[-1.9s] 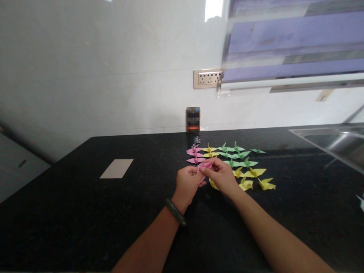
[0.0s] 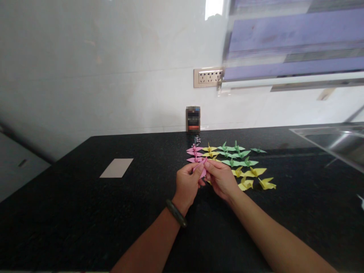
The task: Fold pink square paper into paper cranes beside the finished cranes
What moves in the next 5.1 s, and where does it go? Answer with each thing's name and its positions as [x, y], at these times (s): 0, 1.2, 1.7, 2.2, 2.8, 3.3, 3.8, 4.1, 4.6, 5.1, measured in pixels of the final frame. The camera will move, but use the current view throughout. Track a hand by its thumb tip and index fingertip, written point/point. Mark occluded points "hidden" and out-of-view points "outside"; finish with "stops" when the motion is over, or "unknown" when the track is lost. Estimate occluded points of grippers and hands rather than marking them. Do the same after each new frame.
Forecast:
left hand: [204, 165]/[206, 166] [202, 168]/[205, 173] [200, 169]/[203, 171] [201, 169]/[203, 173] [202, 169]/[204, 174] [202, 170]/[204, 173] [201, 169]/[202, 175] [201, 170]/[202, 175] [202, 168]/[203, 167] [198, 162]/[198, 161]
right hand: [205, 164]/[202, 165] [211, 158]/[211, 161] [208, 160]/[205, 164] [208, 164]/[205, 163] [208, 165]/[205, 163] [208, 170]/[205, 172] [210, 164]/[205, 162] [203, 168]/[206, 173] [204, 167]/[205, 155] [203, 166]/[204, 170]

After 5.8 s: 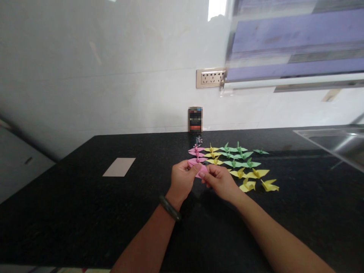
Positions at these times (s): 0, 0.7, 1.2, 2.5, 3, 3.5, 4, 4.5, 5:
partly folded pink paper crane: [201, 171] [202, 174] [205, 172] [204, 166] [200, 163] [202, 163] [208, 164] [203, 164] [201, 162]
left hand: [200, 164]/[199, 169] [204, 166]/[198, 177] [211, 171]/[207, 176] [205, 166]/[206, 170] [202, 165]/[202, 164] [201, 165]/[203, 164] [205, 169]/[207, 168] [203, 166]/[203, 164] [201, 165]/[199, 162]
right hand: [199, 172]/[203, 181] [205, 166]/[208, 174] [209, 162]/[210, 171] [204, 166]/[205, 168] [202, 167]/[205, 173] [203, 167]/[208, 174] [208, 169]/[211, 175] [206, 166]/[209, 175] [206, 164]/[206, 171]

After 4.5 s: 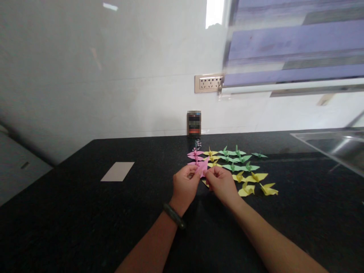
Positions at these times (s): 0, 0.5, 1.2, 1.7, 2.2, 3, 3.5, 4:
partly folded pink paper crane: [202, 168] [200, 166] [201, 168] [204, 166] [202, 168] [200, 175] [200, 170] [198, 169]
left hand: [202, 171]/[202, 168] [200, 169]/[198, 166] [204, 171]/[202, 168] [209, 175]/[207, 170] [207, 174]/[206, 180] [205, 179]/[203, 179] [200, 167]/[203, 170] [202, 169]/[201, 175]
right hand: [205, 170]/[208, 179] [205, 168]/[205, 175] [204, 168]/[203, 172] [208, 167]/[210, 174] [206, 168]/[208, 175] [207, 170]/[207, 173] stops

